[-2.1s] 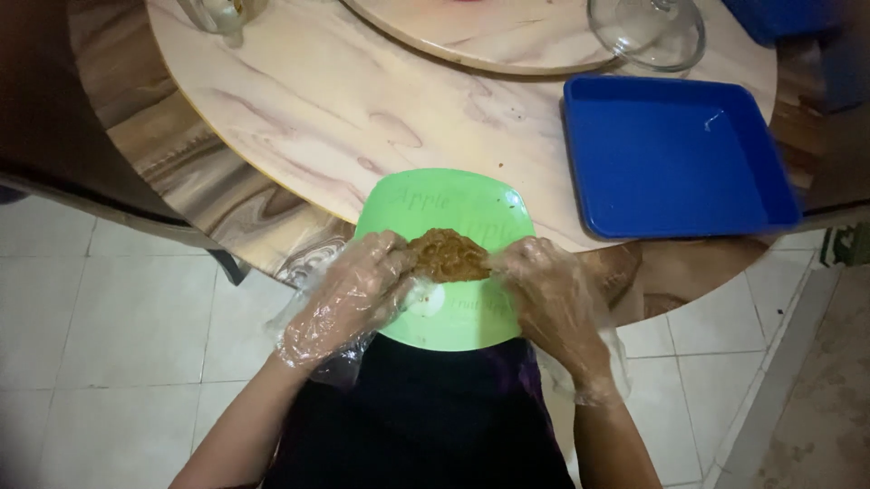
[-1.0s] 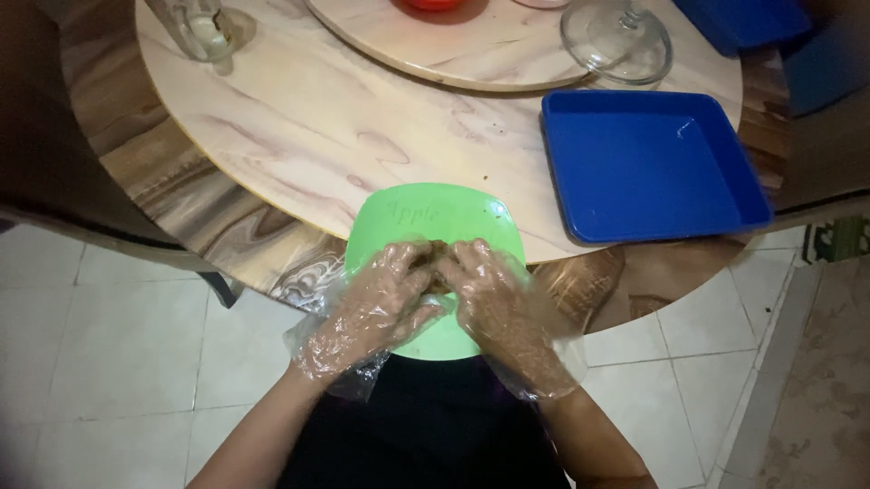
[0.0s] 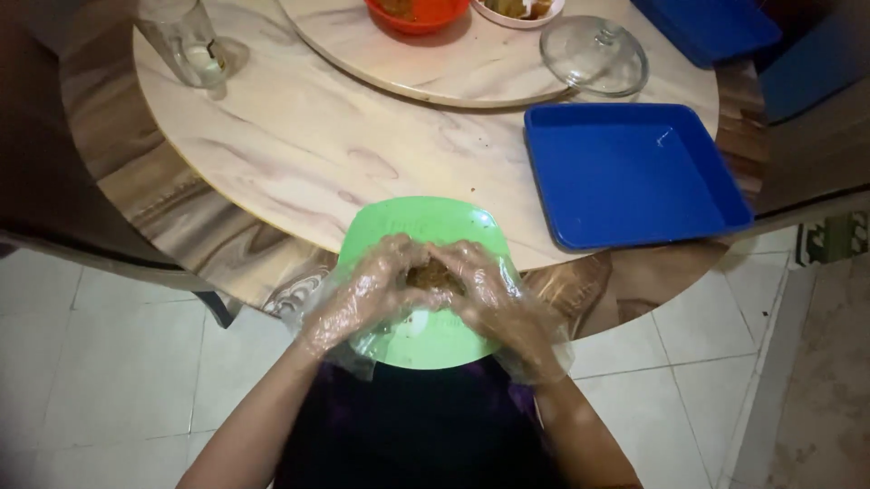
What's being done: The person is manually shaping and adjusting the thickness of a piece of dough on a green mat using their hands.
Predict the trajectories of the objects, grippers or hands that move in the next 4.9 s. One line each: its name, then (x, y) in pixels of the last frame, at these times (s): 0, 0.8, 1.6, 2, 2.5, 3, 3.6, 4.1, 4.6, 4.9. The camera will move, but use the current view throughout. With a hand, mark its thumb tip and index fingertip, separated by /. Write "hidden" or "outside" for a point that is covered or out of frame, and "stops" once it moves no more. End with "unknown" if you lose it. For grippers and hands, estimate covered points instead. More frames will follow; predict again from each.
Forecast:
left hand: (441, 312)/(434, 264) (414, 314)/(409, 258) (414, 281)/(406, 273) (415, 299)/(407, 273) (436, 305)/(404, 280) (438, 298)/(422, 273) (436, 303)/(433, 287) (411, 289)/(410, 285) (417, 282)/(412, 278) (412, 298)/(409, 274)
right hand: (442, 317)/(429, 256) (456, 312)/(449, 241) (446, 284)/(435, 268) (447, 284)/(441, 263) (436, 317)/(438, 294) (439, 308)/(425, 253) (451, 288)/(440, 274) (431, 292)/(423, 269) (428, 281)/(429, 271) (434, 294)/(424, 252)

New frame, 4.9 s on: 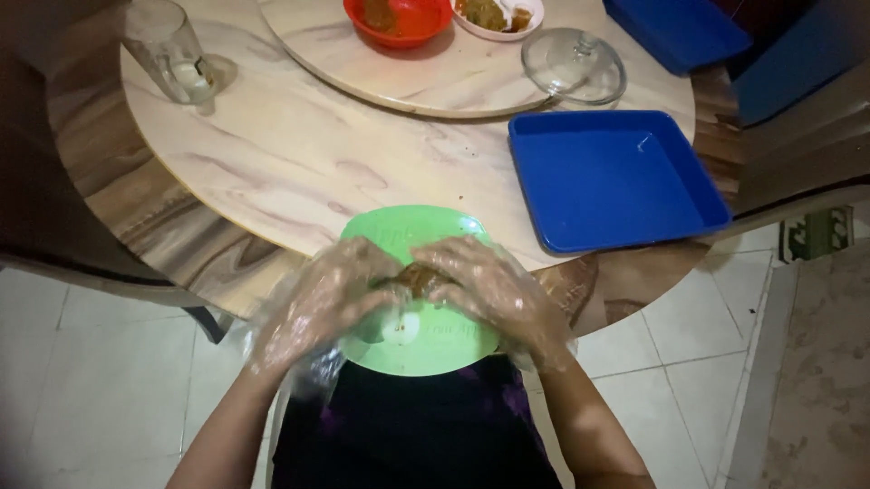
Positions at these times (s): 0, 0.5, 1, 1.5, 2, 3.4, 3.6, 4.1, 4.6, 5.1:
brown piece of dough: (419, 280) (403, 288) (408, 270) (407, 272) (433, 275) (414, 278) stops
left hand: (402, 304)/(399, 281) (402, 304)/(394, 274) (403, 289)/(405, 274) (397, 288)/(404, 277) (399, 269)/(400, 269) (388, 285)/(423, 273) (389, 278)/(416, 270) (404, 290)/(416, 266) (406, 304)/(417, 261) (413, 304)/(419, 273)
right hand: (423, 299)/(412, 259) (418, 304)/(401, 271) (410, 264)/(396, 243) (416, 276)/(405, 265) (441, 307)/(431, 257) (410, 290)/(418, 269) (411, 285)/(417, 270) (420, 275)/(418, 257) (416, 275)/(414, 251) (418, 274)/(422, 267)

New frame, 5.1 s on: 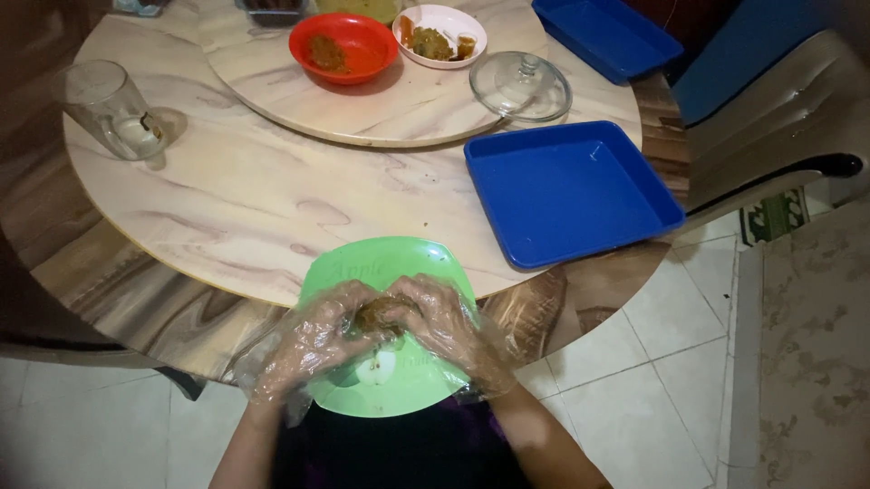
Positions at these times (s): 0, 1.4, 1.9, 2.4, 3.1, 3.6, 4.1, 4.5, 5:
brown piece of dough: (381, 316) (393, 321) (392, 315) (391, 312) (390, 318) (374, 316) (366, 317) (393, 314) (401, 299)
left hand: (383, 340)/(387, 307) (379, 338)/(383, 304) (385, 343)/(386, 293) (388, 328)/(385, 305) (379, 337)/(388, 300) (370, 337)/(377, 303) (372, 341)/(378, 307) (389, 332)/(386, 315) (392, 312)/(389, 292)
right hand: (386, 308)/(389, 301) (422, 323)/(391, 289) (399, 334)/(388, 290) (395, 327)/(386, 296) (405, 323)/(394, 306) (384, 336)/(372, 307) (383, 349)/(380, 299) (415, 327)/(401, 311) (402, 307)/(393, 287)

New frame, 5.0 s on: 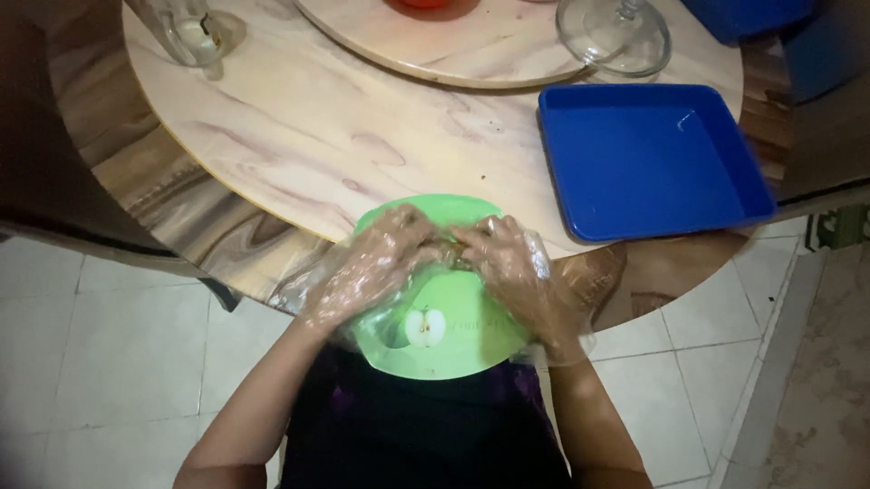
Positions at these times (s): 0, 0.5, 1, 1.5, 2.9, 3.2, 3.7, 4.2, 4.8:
brown piece of dough: (454, 251) (443, 253) (442, 246) (443, 270) (451, 268) (445, 290) stops
left hand: (444, 263)/(441, 242) (417, 264)/(428, 235) (434, 257)/(423, 247) (462, 311)/(437, 229) (453, 297)/(441, 254) (447, 283)/(447, 256) (443, 297)/(459, 264) (446, 285)/(448, 284) (524, 331)/(519, 310)
right hand: (455, 260)/(448, 237) (454, 278)/(445, 236) (461, 254)/(444, 234) (432, 311)/(439, 241) (460, 298)/(448, 242) (453, 323)/(435, 255) (430, 303)/(438, 266) (467, 295)/(457, 274) (513, 248)/(534, 180)

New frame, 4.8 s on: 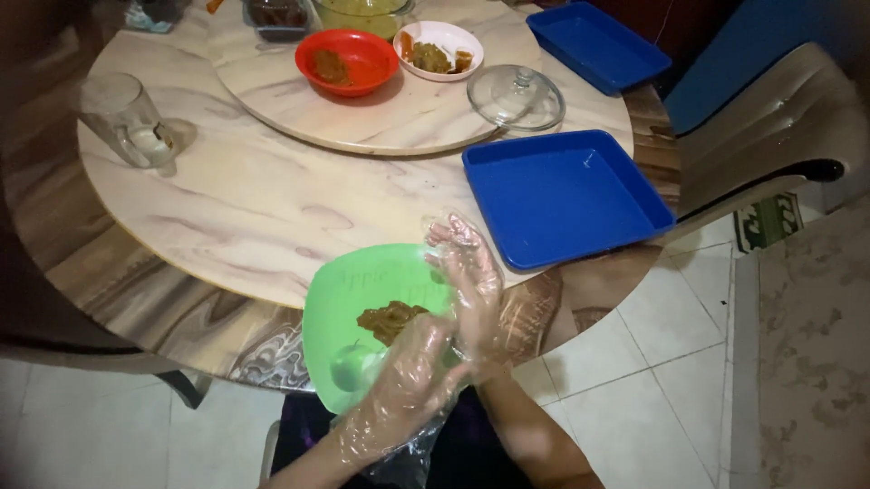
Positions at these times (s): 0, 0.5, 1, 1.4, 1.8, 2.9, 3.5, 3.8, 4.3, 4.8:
brown piece of dough: (390, 322) (390, 322) (382, 325) (367, 325) (374, 308) (369, 323) (401, 317) (403, 314) (411, 319) (414, 318)
left hand: (472, 356)/(462, 336) (445, 401)/(473, 407) (392, 350)/(380, 311) (393, 351)/(381, 321) (375, 342)/(372, 318) (394, 335)/(381, 328) (397, 332)/(391, 315) (393, 323)/(396, 318) (393, 335)/(396, 316) (410, 303)/(412, 320)
right hand: (445, 281)/(457, 221) (433, 293)/(480, 199) (439, 338)/(406, 290) (386, 374)/(351, 328) (359, 355)/(344, 295) (363, 335)/(387, 333) (408, 337)/(402, 316) (412, 316)/(408, 309) (431, 348)/(411, 301) (432, 326)/(420, 306)

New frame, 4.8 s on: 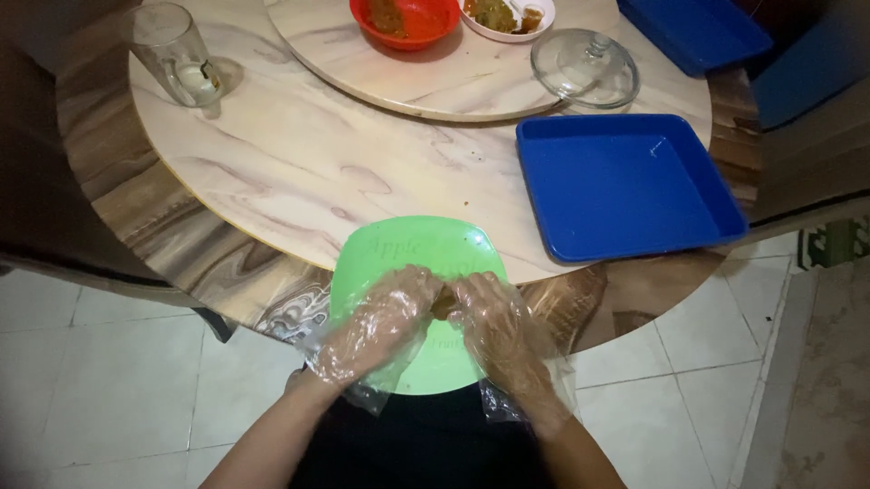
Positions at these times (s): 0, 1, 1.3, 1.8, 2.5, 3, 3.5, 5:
brown piece of dough: (443, 302) (439, 298) (440, 301) (439, 321) (427, 305) (425, 304) (427, 296) (431, 301)
left hand: (441, 286)/(441, 303) (439, 291)/(444, 298) (415, 308)/(416, 300) (431, 309)/(434, 295) (417, 314)/(426, 305) (430, 333)/(434, 290) (439, 309)/(444, 300) (416, 319)/(424, 287)
right hand: (460, 311)/(451, 289) (459, 303)/(445, 302) (460, 314)/(462, 286) (427, 363)/(433, 275) (432, 307)/(439, 322) (432, 313)/(427, 275) (447, 305)/(431, 275) (472, 301)/(433, 275)

